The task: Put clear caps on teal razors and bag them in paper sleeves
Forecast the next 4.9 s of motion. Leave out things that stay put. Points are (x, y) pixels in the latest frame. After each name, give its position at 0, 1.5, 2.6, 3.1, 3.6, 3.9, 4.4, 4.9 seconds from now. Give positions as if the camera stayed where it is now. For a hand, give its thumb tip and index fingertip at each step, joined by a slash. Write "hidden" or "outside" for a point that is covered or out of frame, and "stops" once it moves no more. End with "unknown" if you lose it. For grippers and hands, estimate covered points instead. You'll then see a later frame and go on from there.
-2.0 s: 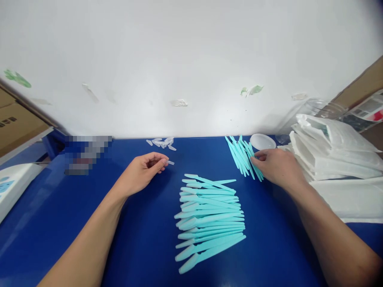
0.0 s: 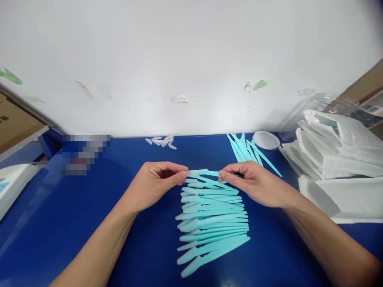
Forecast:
teal razor: (215, 174) (215, 195) (215, 195) (215, 195) hidden hidden hidden hidden
teal razor: (267, 160) (264, 157) (219, 171) (217, 175) (212, 196) (210, 194) hidden hidden
clear razor cap: (148, 141) (150, 142) (187, 161) (190, 169) (195, 195) hidden hidden hidden
teal razor: hidden hidden hidden (262, 159) (262, 159) (262, 159) (265, 159) (233, 160)
clear razor cap: hidden hidden (149, 143) (149, 143) (149, 143) (149, 143) (149, 146) (175, 164)
left hand: (188, 173)/(187, 171) (151, 148)/(152, 145) (185, 160)/(183, 157) (188, 168)/(186, 166) (192, 189)/(188, 192) (160, 156)/(156, 156) (146, 149)/(150, 148) (174, 162)/(173, 163)
right hand: (219, 174)/(220, 186) (266, 158)/(267, 166) (224, 173)/(223, 185) (222, 177)/(221, 191) (213, 194)/(213, 200) (251, 156)/(254, 159) (262, 161)/(265, 165) (233, 162)/(231, 168)

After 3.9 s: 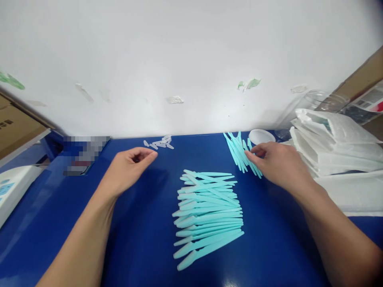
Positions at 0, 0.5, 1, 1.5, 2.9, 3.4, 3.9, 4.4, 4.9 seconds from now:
teal razor: (254, 155) (260, 157) (227, 157) (212, 169) (218, 186) (218, 186) (218, 186) hidden hidden
clear razor cap: (146, 143) (148, 146) (171, 162) (185, 165) hidden hidden hidden hidden hidden
teal razor: hidden hidden hidden hidden hidden (255, 160) (238, 163) (214, 166) (211, 170)
clear razor cap: hidden hidden (153, 146) (153, 146) (153, 146) (150, 148) (157, 158) (176, 163) (183, 167)
left hand: (157, 155)/(154, 156) (145, 149)/(149, 148) (171, 161)/(170, 162) (185, 168)/(185, 163) (162, 157)/(163, 155) (151, 151)/(154, 148) (154, 160)/(157, 156) (178, 163)/(178, 157) (181, 163)/(177, 164)
right hand: (247, 154)/(250, 157) (258, 159)/(261, 163) (228, 160)/(227, 165) (215, 173)/(209, 172) (233, 158)/(234, 159) (252, 160)/(258, 165) unknown

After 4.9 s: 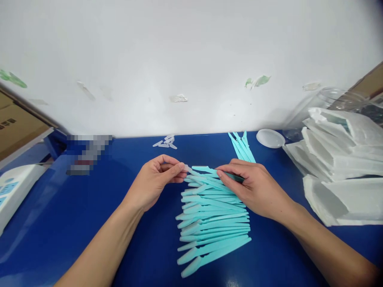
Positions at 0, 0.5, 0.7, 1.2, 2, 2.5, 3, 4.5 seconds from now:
clear razor cap: (188, 169) (192, 169) (187, 167) (195, 173) hidden hidden hidden hidden
teal razor: hidden hidden hidden hidden (250, 156) (245, 145) (215, 167) (216, 182)
clear razor cap: (157, 144) (157, 144) (157, 144) (157, 144) (158, 143) (158, 149) (180, 167) (193, 173)
left hand: (185, 164)/(181, 165) (188, 170)/(187, 164) (184, 164)/(183, 171) (192, 169)/(189, 179) (154, 146)/(157, 140) (157, 154)/(158, 151) (176, 169)/(178, 166) (179, 172)/(177, 174)
right hand: (220, 173)/(216, 178) (221, 173)/(216, 177) (222, 173)/(217, 177) (218, 178)/(213, 181) (249, 157)/(255, 159) (255, 155)/(257, 160) (237, 170)/(237, 174) (238, 173)/(244, 180)

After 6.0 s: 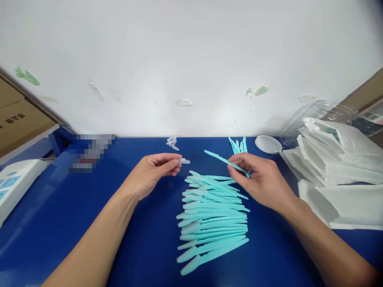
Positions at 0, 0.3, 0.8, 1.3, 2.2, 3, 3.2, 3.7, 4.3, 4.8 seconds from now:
teal razor: (227, 162) (219, 172) (219, 176) (215, 195) hidden hidden hidden hidden hidden hidden
clear razor cap: (184, 161) (187, 164) (193, 170) (197, 191) hidden hidden hidden hidden hidden hidden
teal razor: hidden hidden hidden hidden (245, 162) (224, 160) (215, 170) (213, 171) (215, 175) (216, 173)
clear razor cap: hidden hidden hidden hidden (175, 146) (175, 146) (180, 163) (188, 166) (195, 173) (190, 171)
left hand: (180, 161)/(181, 158) (181, 165)/(181, 162) (191, 173)/(189, 169) (193, 189)/(190, 191) (171, 148)/(173, 141) (177, 152)/(174, 153) (181, 160)/(178, 158) (183, 168)/(184, 166) (193, 177)/(191, 172) (187, 174)/(184, 172)
right hand: (233, 167)/(230, 167) (223, 176)/(219, 174) (224, 180)/(218, 180) (215, 197)/(210, 196) (249, 163)/(250, 166) (236, 166)/(239, 174) (230, 175)/(234, 183) (231, 174)/(237, 185) (231, 176)/(237, 186) (234, 173)/(238, 183)

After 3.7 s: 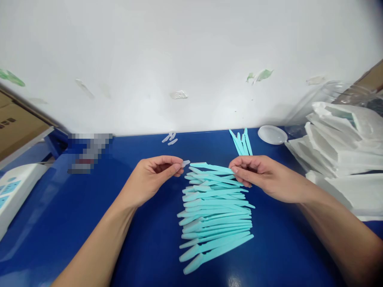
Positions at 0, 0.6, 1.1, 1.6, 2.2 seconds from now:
teal razor: (213, 167) (216, 171) (216, 169) (216, 186) hidden
clear razor cap: (186, 163) (194, 170) (188, 169) (196, 186) hidden
left hand: (181, 166)/(182, 163) (191, 174)/(190, 169) (184, 172)/(182, 170) (195, 186)/(195, 187) (170, 143)/(168, 141)
right hand: (232, 169)/(239, 180) (232, 172)/(239, 181) (235, 168)/(240, 179) (225, 186)/(224, 192) (242, 155)/(252, 157)

